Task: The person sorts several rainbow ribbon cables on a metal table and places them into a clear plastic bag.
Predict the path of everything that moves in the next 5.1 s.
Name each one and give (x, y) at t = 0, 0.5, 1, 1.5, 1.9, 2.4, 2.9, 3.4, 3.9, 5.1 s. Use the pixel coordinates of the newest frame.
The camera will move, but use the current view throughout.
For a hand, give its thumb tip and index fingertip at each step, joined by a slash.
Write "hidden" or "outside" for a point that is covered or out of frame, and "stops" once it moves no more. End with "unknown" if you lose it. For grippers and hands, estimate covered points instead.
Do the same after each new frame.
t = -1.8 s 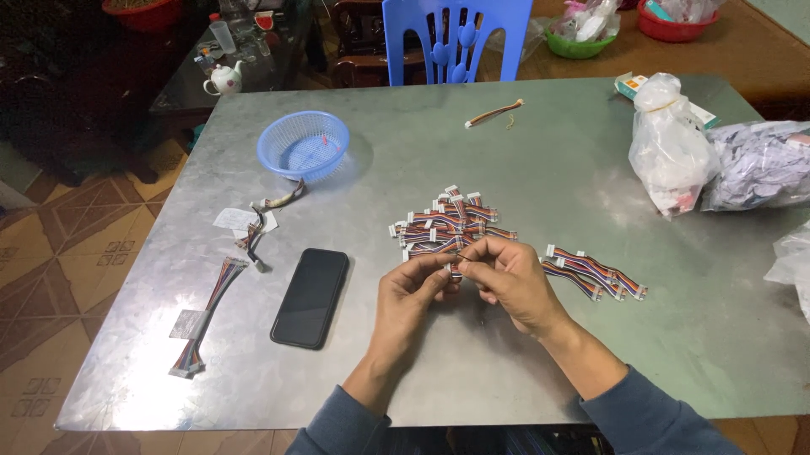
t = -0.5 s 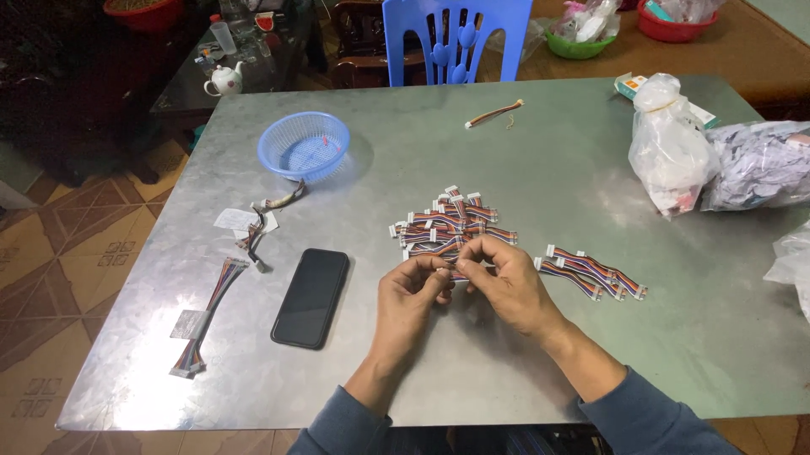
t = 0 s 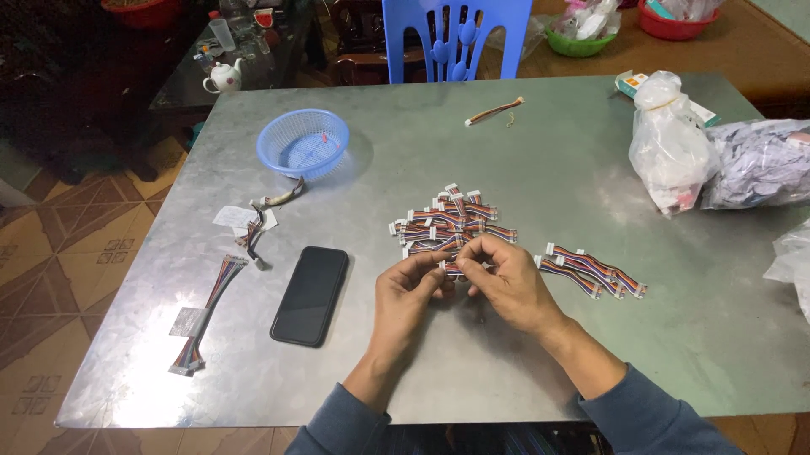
rainbow ribbon cable with white connectors: (471, 270) (472, 270) (470, 272) (558, 264) (561, 266) (565, 268) stops
rainbow ribbon cable with white connectors: hidden hidden hidden hidden (469, 226) (476, 225) (453, 239) (436, 285) (451, 249) (476, 238)
left hand: (443, 272)/(449, 256) (443, 273)/(450, 255) (443, 272)/(450, 255) (419, 262)/(425, 245) (385, 271)/(388, 243) (396, 266)/(393, 243) (436, 260)/(438, 258) (407, 246)/(413, 240) (444, 269)/(444, 268) (451, 271)/(451, 254)
right hand: (459, 262)/(459, 266) (462, 261)/(458, 265) (461, 266)/(459, 266) (545, 257)/(544, 250) (487, 247)/(482, 233) (485, 241)/(483, 231) (444, 265)/(445, 261) (436, 304)/(441, 302) (446, 260)/(450, 266) (463, 248)/(465, 244)

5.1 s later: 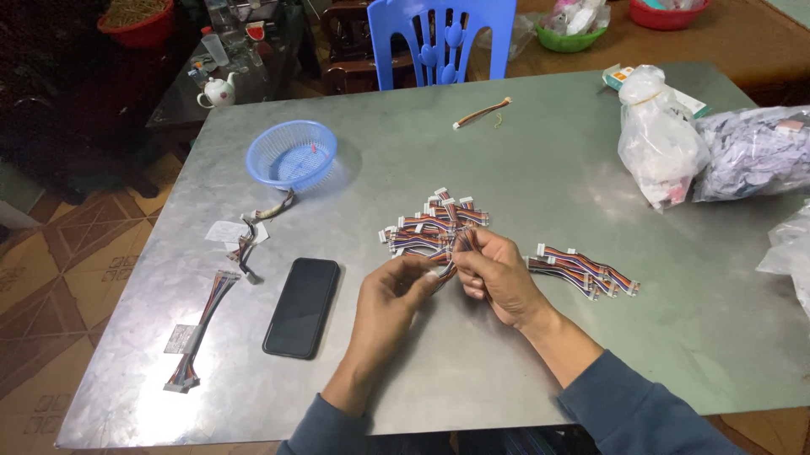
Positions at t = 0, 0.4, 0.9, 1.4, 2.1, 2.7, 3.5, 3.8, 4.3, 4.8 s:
rainbow ribbon cable with white connectors: (463, 245) (454, 249) (454, 259) (452, 262) (452, 259) (446, 265) (453, 262) (454, 262) (451, 268) (455, 261)
left hand: (440, 279)/(440, 262) (417, 265)/(419, 253) (420, 272)/(422, 252) (424, 276)/(424, 256) (426, 275)/(429, 256) (427, 267)/(428, 260) (430, 278)/(430, 257) (429, 277)/(429, 255) (430, 269)/(431, 262) (428, 278)/(429, 259)
right hand: (450, 255)/(453, 252) (441, 264)/(444, 260) (438, 274)/(442, 271) (439, 276)/(440, 272) (435, 277)/(437, 275) (433, 271)/(434, 279) (436, 276)/(439, 270) (437, 279)/(441, 272) (432, 285)/(439, 279) (437, 277)/(442, 268)

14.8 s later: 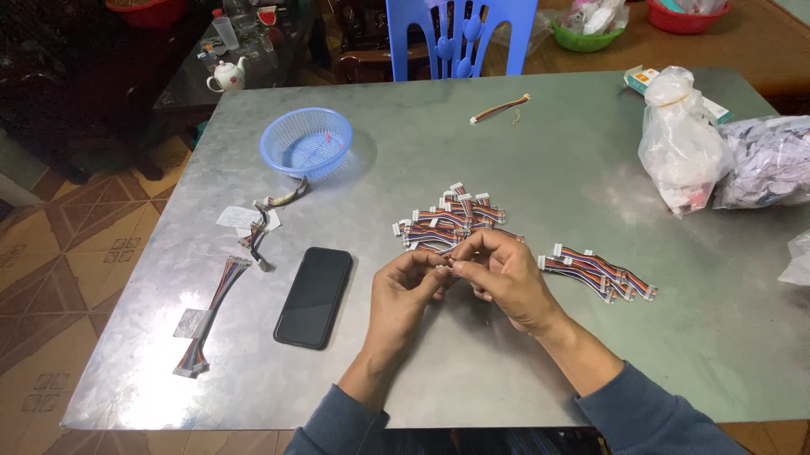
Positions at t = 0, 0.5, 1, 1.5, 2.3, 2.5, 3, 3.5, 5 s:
rainbow ribbon cable with white connectors: (464, 268) (466, 270) (467, 271) (467, 269) (482, 253) (482, 250) (504, 236) (482, 229) hidden
small bunch of rainbow ribbon cables: (604, 272) (604, 272) (604, 272) (604, 272) (604, 272) (604, 272) (604, 272) (552, 260) (495, 274)
left hand: (449, 271)/(448, 260) (452, 270)/(450, 261) (444, 273)/(449, 257) (446, 271)/(452, 255) (342, 284)/(343, 244) (420, 285)/(407, 241) (441, 279)/(440, 259) (419, 284)/(427, 256) (463, 284)/(413, 230)
right hand: (451, 263)/(457, 261) (458, 268)/(464, 269) (458, 272)/(463, 270) (454, 272)/(456, 271) (467, 253)/(469, 252) (468, 248)/(470, 248) (529, 232)/(538, 241) (535, 269)/(542, 245) (616, 273)/(607, 232)

